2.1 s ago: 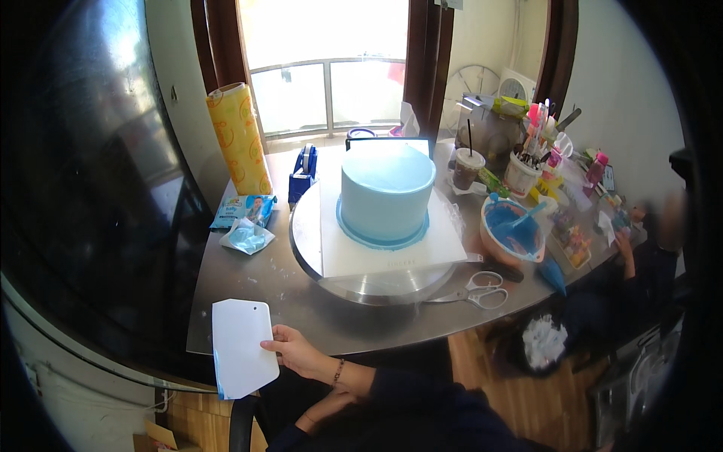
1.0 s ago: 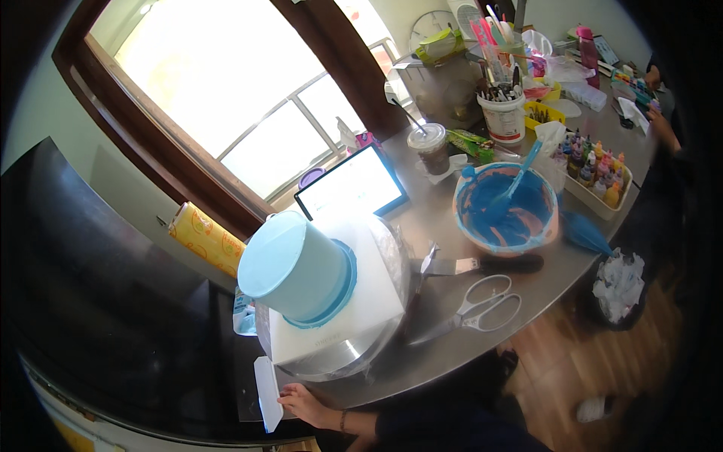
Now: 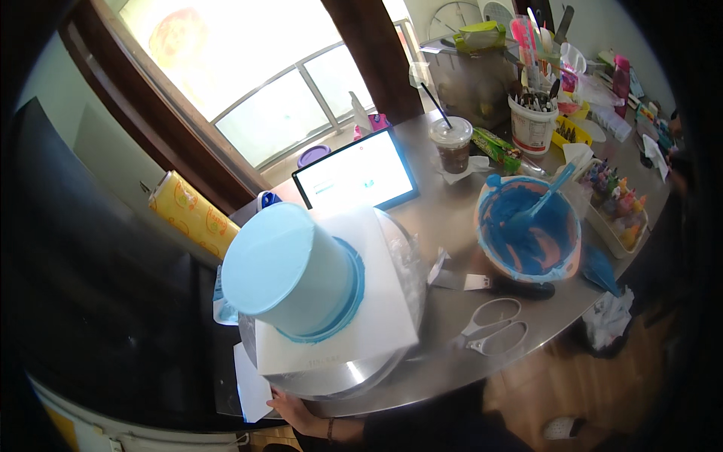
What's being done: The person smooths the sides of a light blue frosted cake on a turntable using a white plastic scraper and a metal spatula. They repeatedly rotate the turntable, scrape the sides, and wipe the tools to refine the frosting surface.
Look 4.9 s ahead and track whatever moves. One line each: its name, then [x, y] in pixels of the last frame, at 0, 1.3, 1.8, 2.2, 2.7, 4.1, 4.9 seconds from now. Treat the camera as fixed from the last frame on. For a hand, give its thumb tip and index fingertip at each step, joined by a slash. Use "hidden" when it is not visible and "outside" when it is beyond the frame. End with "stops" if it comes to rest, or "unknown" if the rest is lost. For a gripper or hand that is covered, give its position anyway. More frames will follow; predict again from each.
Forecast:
large metal offset spatula with black handle: [483, 284] [483, 284] [483, 284] [483, 284] [483, 284] [531, 344] [280, 415]
right hand: [268, 400]/[260, 391] [285, 400]/[289, 374] [304, 412]/[301, 382] [331, 410]/[320, 394] [349, 434]/[346, 422] [580, 343]/[578, 340] [324, 417]/[316, 415]

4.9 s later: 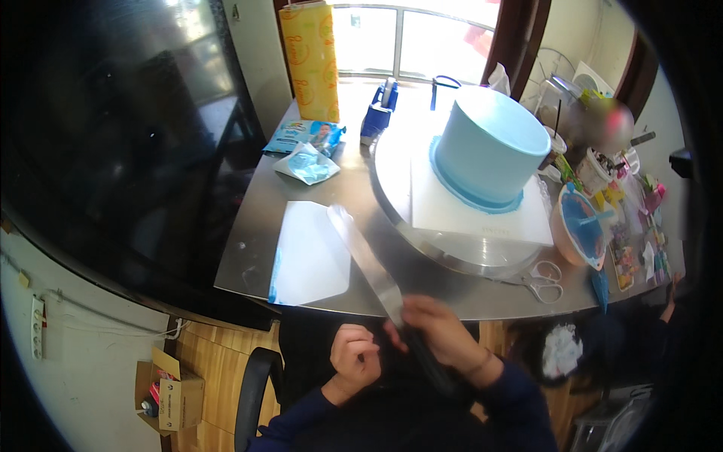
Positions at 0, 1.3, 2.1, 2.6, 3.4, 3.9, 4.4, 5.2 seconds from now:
large metal offset spatula with black handle: [390, 296] [359, 258] [568, 290] [564, 279] [562, 275] [560, 274] stops
left hand: [368, 339]/[371, 343] [271, 184]/[265, 171] [405, 244]/[407, 242] [439, 267]/[443, 255] [465, 298]/[464, 265] [460, 312]/[460, 262] [453, 295]/[449, 252] [456, 318]/[465, 276]
right hand: [409, 316]/[395, 313] [379, 289]/[365, 287] [566, 327]/[557, 317] [562, 309]/[553, 298] [562, 306]/[552, 296] [560, 306]/[552, 291] [558, 312]/[549, 295] [556, 316]/[548, 297]

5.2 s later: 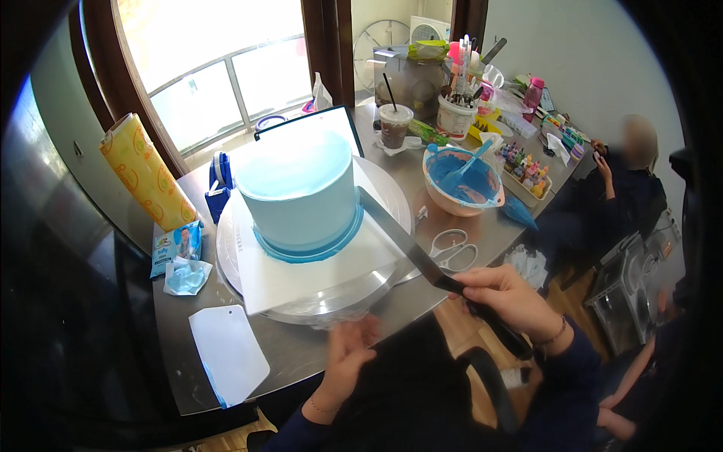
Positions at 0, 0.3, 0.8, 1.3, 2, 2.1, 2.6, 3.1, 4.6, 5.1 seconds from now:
large metal offset spatula with black handle: [433, 272] [434, 275] [437, 281] [438, 287] [432, 299] [424, 303] [348, 370] [230, 317] [389, 381] [439, 277]
left hand: [367, 349]/[354, 309] [361, 356]/[343, 308] [341, 353]/[304, 310] [364, 357]/[331, 310] [389, 365]/[367, 304] [391, 364]/[369, 302] [369, 393]/[371, 356] [167, 315]/[168, 306] [210, 305]/[224, 297] [213, 260]/[228, 250]
right hand: [466, 295]/[447, 282] [467, 298]/[449, 285] [471, 304]/[453, 292] [470, 306]/[451, 294] [468, 320]/[447, 308] [470, 331]/[447, 319] [423, 386]/[399, 384] [248, 324]/[238, 321] [467, 394]/[443, 396] [466, 298]/[445, 286]

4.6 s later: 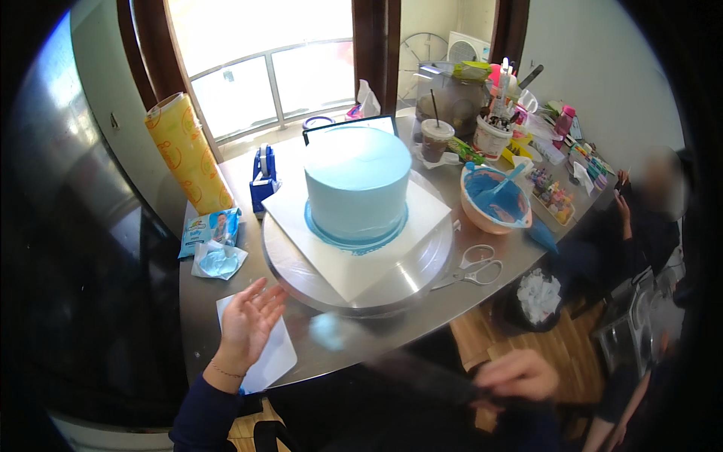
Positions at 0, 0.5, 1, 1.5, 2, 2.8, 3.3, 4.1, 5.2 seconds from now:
large metal offset spatula with black handle: [424, 374] [471, 285] [456, 285] [449, 286] [445, 287] [442, 287] [442, 285] [443, 298] [310, 294]
left hand: [246, 291]/[260, 285] [255, 247]/[271, 239] [256, 246]/[273, 241] [294, 302]/[306, 302] [303, 321]/[310, 295] [319, 341]/[331, 305] [323, 337]/[330, 304] [323, 324]/[336, 299] [277, 381]/[272, 384]
right hand: [492, 390]/[471, 390] [495, 306]/[477, 294] [479, 304]/[461, 294] [473, 307]/[455, 295] [467, 308]/[451, 293] [464, 311]/[447, 294] [464, 313]/[449, 294] [466, 331]/[452, 309] [326, 320]/[331, 309]

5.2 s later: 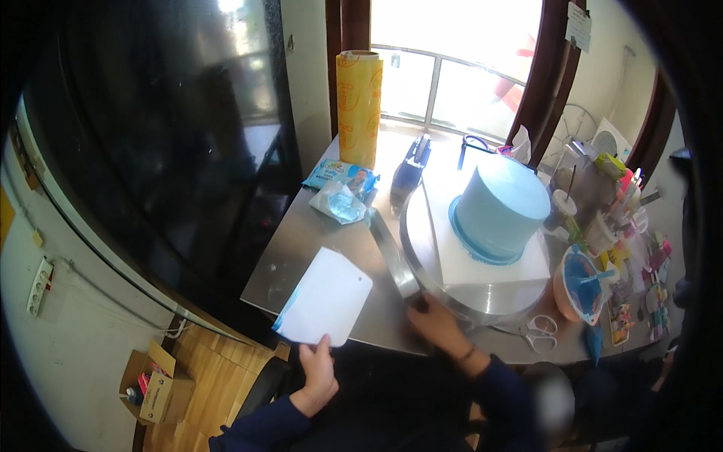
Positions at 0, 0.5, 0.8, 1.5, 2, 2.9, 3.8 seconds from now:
white plastic cake scraper: [325, 298] [301, 309] [276, 303] [225, 322] [212, 360] [326, 414] outside
large metal offset spatula with black handle: [404, 280] [384, 256] [387, 255] stops
white paper tissue: [521, 144] [521, 144] [521, 144] [520, 146] [509, 203] [384, 436] outside
left hand: [326, 334]/[319, 334] [246, 333]/[255, 323] [255, 298]/[266, 283] [186, 320]/[202, 299] [158, 383]/[156, 368] [270, 406]/[278, 386] [320, 326]/[322, 315]
right hand: [407, 309]/[413, 303] [382, 272]/[392, 261] [391, 318]/[396, 298] [517, 172]/[515, 166] [575, 277]/[567, 257] [391, 438]/[389, 416] outside/[513, 449]

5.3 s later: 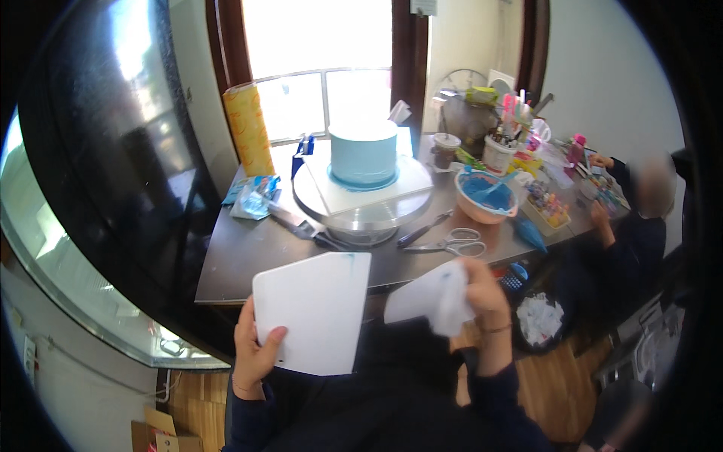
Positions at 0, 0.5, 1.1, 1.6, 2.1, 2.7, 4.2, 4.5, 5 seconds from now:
white plastic cake scraper: [312, 312] [241, 309] [414, 254] [422, 132] [416, 130] [412, 133] [463, 162] [477, 169] [492, 166]
metal turntable with light blue cake on white board: [363, 184] [363, 184] [363, 184] [363, 181] [364, 173] [362, 172] [410, 174] stops
white paper tissue: [432, 297] [273, 256] [279, 259] stops
left hand: [282, 327]/[261, 292] [219, 321]/[200, 295] [292, 232]/[283, 222] [297, 213]/[291, 208] [330, 234]/[326, 226] [350, 248]/[351, 240] [290, 226]/[301, 217] [299, 222]/[296, 214] [283, 223]/[279, 227]
right hand: [444, 290]/[442, 276] [277, 255]/[283, 239] [472, 257]/[466, 253] [436, 162]/[433, 153] [422, 167]/[422, 155] [417, 171]/[416, 164] [458, 212]/[466, 194] [470, 224]/[477, 205] [483, 222]/[488, 213]

